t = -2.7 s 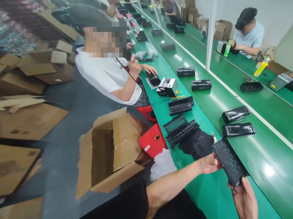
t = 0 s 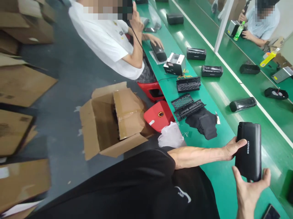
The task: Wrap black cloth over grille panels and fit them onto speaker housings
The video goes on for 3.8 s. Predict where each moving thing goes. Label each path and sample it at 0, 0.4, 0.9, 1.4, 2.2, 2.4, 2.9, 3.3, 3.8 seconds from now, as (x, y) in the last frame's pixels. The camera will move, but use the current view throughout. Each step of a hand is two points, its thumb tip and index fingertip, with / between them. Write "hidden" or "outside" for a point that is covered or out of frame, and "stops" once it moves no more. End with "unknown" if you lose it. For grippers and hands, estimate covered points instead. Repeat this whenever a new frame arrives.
black speaker housing: (250, 151) (258, 167) (256, 174) (257, 173) (255, 182) (254, 183) (251, 181) (242, 176) (231, 174)
black grille panel with cloth: (238, 152) (242, 169) (240, 176) hidden hidden hidden hidden hidden (227, 173)
left hand: (244, 143)/(246, 137) (245, 149)/(253, 128) (241, 157)/(251, 139) (239, 159)/(245, 139) (235, 162)/(240, 143) (234, 167)/(240, 145) (232, 166)/(237, 145) (230, 161)/(231, 146) (232, 157)/(227, 148)
right hand: (238, 164)/(269, 168) (251, 184)/(270, 180) (255, 194)/(268, 184) (241, 180)/(265, 170) (246, 200)/(262, 190) (246, 201)/(261, 191) (244, 198)/(256, 188) (242, 192)/(248, 184) (238, 186)/(235, 182)

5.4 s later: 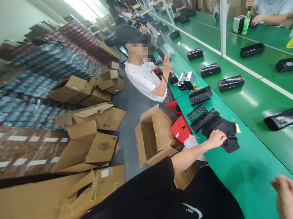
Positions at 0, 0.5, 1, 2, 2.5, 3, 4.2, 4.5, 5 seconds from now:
black perforated grille panel: (206, 120) (206, 120) (203, 114) (240, 180) (236, 176) (236, 176) (236, 177) (239, 176) (254, 187)
black cloth piece: (228, 134) (226, 134) (223, 134) (245, 146) (231, 142) (266, 174) (238, 177) (239, 178) (256, 191)
left hand: (226, 138)/(224, 141) (210, 132)/(210, 131) (200, 121)/(200, 124) (233, 180)/(230, 171) (226, 134)/(227, 133) (223, 132)/(224, 126) (228, 164)/(229, 158) (236, 162)/(232, 159) (247, 167)/(244, 159)
right hand: (275, 172)/(273, 171) (223, 137)/(224, 141) (226, 137)/(227, 141) (249, 146)/(249, 148) (241, 141)/(242, 143) (275, 180)/(275, 178) (251, 180)/(254, 179) (253, 180)/(256, 185) (270, 204)/(276, 206)

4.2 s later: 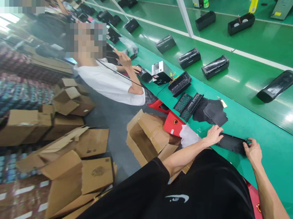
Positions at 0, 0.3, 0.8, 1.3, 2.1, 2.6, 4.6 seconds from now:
black perforated grille panel: (232, 144) (233, 142) (245, 144) (244, 146) (245, 145) (246, 144) (237, 105)
black cloth piece: (233, 144) (233, 143) (245, 145) (244, 147) (245, 146) (246, 145) (237, 106)
left hand: (223, 137)/(223, 132) (228, 132)/(225, 132) (236, 131)/(233, 126) (233, 130)/(233, 126) (233, 130)/(234, 126) (235, 128)/(236, 125) (229, 98)/(246, 104)
right hand: (244, 142)/(247, 141) (245, 141)/(249, 144) (259, 151)/(264, 151) (259, 153)/(264, 153) (259, 152)/(264, 153) (262, 152)/(266, 152) (273, 87)/(285, 87)

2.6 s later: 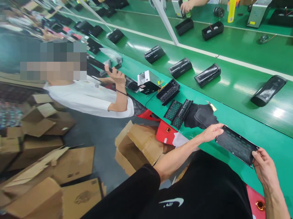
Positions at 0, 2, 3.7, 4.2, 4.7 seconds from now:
black speaker housing: (269, 91) (254, 87) (248, 129) (272, 139) (283, 150)
black perforated grille panel: (237, 145) (224, 107) (246, 137) (259, 133) hidden
black cloth piece: (237, 146) (226, 110) hidden hidden hidden
left hand: (226, 131)/(226, 127) (217, 102)/(234, 107) (253, 121)/(260, 114) (255, 115)/(259, 94) (254, 122)/(267, 89)
right hand: (252, 152)/(256, 151) (257, 87)/(267, 86) unknown

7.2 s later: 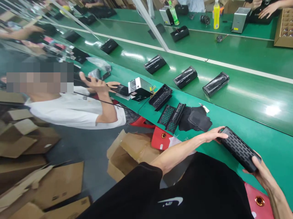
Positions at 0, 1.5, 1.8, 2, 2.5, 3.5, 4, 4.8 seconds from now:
black perforated grille panel: (176, 117) (176, 117) (178, 114) (193, 110) (236, 126) stops
black cloth piece: (199, 119) (195, 121) (195, 122) (195, 122) (195, 122) (210, 123) (233, 137) (240, 138)
right hand: (251, 155)/(250, 151) (199, 122)/(203, 123) (185, 108)/(187, 110) (197, 110)/(198, 112) (219, 128)/(223, 132) (222, 124)/(224, 127) (247, 142)/(244, 138) (240, 144)/(236, 137)

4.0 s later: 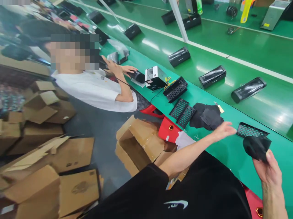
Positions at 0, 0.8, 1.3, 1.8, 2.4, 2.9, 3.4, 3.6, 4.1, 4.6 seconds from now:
black perforated grille panel: (252, 131) (252, 131) (249, 137) (252, 140) (259, 156) (258, 158) (257, 155) (256, 155) (255, 152) (256, 148)
black cloth piece: (256, 147) (263, 150) (254, 135) (258, 137) (270, 159) (267, 164) (265, 160) (264, 158) (263, 154) (262, 147)
right hand: (265, 153)/(261, 148) (256, 154)/(249, 145) (255, 139)/(259, 143) (265, 140)/(268, 144) (278, 161)/(278, 161) (277, 164)/(277, 163) (275, 161)/(276, 160) (274, 161)/(275, 160) (274, 158)/(276, 158) (276, 154)/(277, 155)

